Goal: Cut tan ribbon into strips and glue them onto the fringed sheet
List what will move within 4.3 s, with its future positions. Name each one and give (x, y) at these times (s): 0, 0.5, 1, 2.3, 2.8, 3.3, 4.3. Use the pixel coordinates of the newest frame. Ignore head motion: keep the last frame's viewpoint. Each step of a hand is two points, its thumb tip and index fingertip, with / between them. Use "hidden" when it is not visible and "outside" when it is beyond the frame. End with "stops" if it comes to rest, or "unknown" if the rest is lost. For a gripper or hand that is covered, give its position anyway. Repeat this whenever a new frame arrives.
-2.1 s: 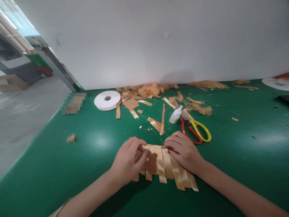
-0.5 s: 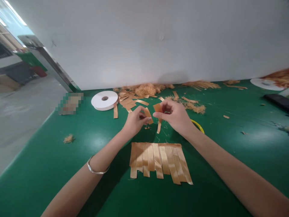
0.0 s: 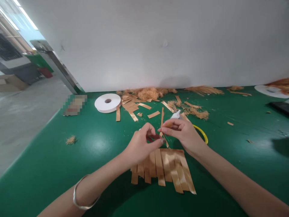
white glue bottle with yellow label: (176, 115) (176, 115) (175, 117) (175, 136) (172, 136) (170, 135) (169, 137)
tan ribbon strip: (163, 138) (158, 145) (171, 166) (168, 160) (174, 170) (174, 168) (175, 166)
left hand: (163, 140)/(154, 137) (159, 151)/(161, 156) (160, 185)/(165, 172) (162, 183)/(167, 165) (160, 190)/(170, 173) (164, 198)/(171, 174) (165, 200)/(170, 174)
right hand: (161, 130)/(162, 128) (158, 140)/(160, 139) (169, 122)/(173, 118) (173, 142)/(174, 140) (171, 143)/(172, 142) (167, 146)/(170, 142) (167, 143)/(172, 144)

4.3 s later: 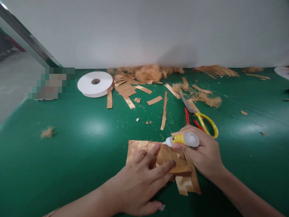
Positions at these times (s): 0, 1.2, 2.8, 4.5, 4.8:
white glue bottle with yellow label: (182, 140) (186, 139) (192, 133) (179, 129) (201, 119)
right hand: (172, 141)/(177, 141) (176, 140)/(180, 140) (189, 134)/(188, 129) (180, 131)/(183, 123) (196, 118)/(203, 108)

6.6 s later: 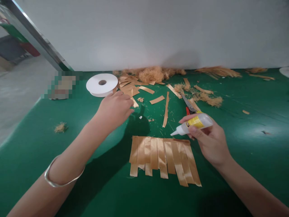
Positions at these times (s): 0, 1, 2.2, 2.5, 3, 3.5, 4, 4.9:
white glue bottle with yellow label: (193, 125) (183, 132) (182, 132) (187, 132) (198, 133) (200, 134) (217, 127) (182, 102)
tan ribbon strip: (132, 93) (133, 81) (135, 90) (134, 88) (137, 83) (128, 75) (129, 83) (132, 88)
left hand: (132, 107)/(130, 109) (132, 101)/(132, 97) (129, 103)/(131, 106) (125, 102)/(130, 106) (122, 103)/(138, 94) (129, 97)/(131, 90) (126, 104)/(131, 97) (133, 110)/(139, 98)
right hand: (187, 125)/(185, 122) (174, 135)/(176, 132) (172, 134)/(177, 134) (177, 134)/(182, 134) (186, 134)/(191, 134) (187, 136)/(194, 136) (206, 124)/(212, 125) (174, 107)/(189, 98)

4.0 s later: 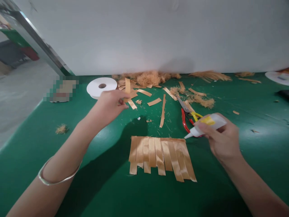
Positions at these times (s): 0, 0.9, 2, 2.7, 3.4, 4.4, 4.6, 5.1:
white glue bottle with yellow label: (207, 125) (177, 103) stops
tan ribbon strip: (128, 87) (131, 91) (125, 88) (123, 97) (116, 112) (124, 125) (126, 125) (127, 126)
left hand: (125, 106)/(130, 99) (132, 111)/(137, 101) (132, 116)/(132, 99) (129, 125)/(127, 108) (120, 128)/(122, 123) (124, 137)/(128, 136) (126, 137)/(129, 136) (127, 139)/(130, 138)
right hand: (197, 123)/(203, 124) (170, 108)/(183, 100) (137, 113)/(139, 120) (129, 118)/(134, 124) (129, 110)/(129, 111) (135, 108)/(136, 112) (140, 111)/(137, 111) (170, 120)/(167, 120)

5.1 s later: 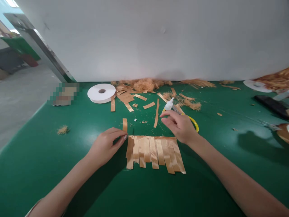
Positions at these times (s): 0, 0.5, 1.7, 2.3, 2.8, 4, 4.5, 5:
tan ribbon strip: (125, 125) (164, 146) (159, 148) stops
left hand: (125, 136)/(127, 136) (162, 175)/(171, 159) (159, 170)/(160, 156) (158, 166)/(159, 153) (158, 164)/(156, 148) (158, 165)/(157, 151) stops
right hand: (161, 119)/(159, 120) (160, 138)/(159, 138) (158, 134)/(156, 133) (157, 135)/(155, 133) (157, 135)/(155, 133) (157, 135)/(154, 133) (165, 140)/(159, 138) (163, 143)/(157, 141)

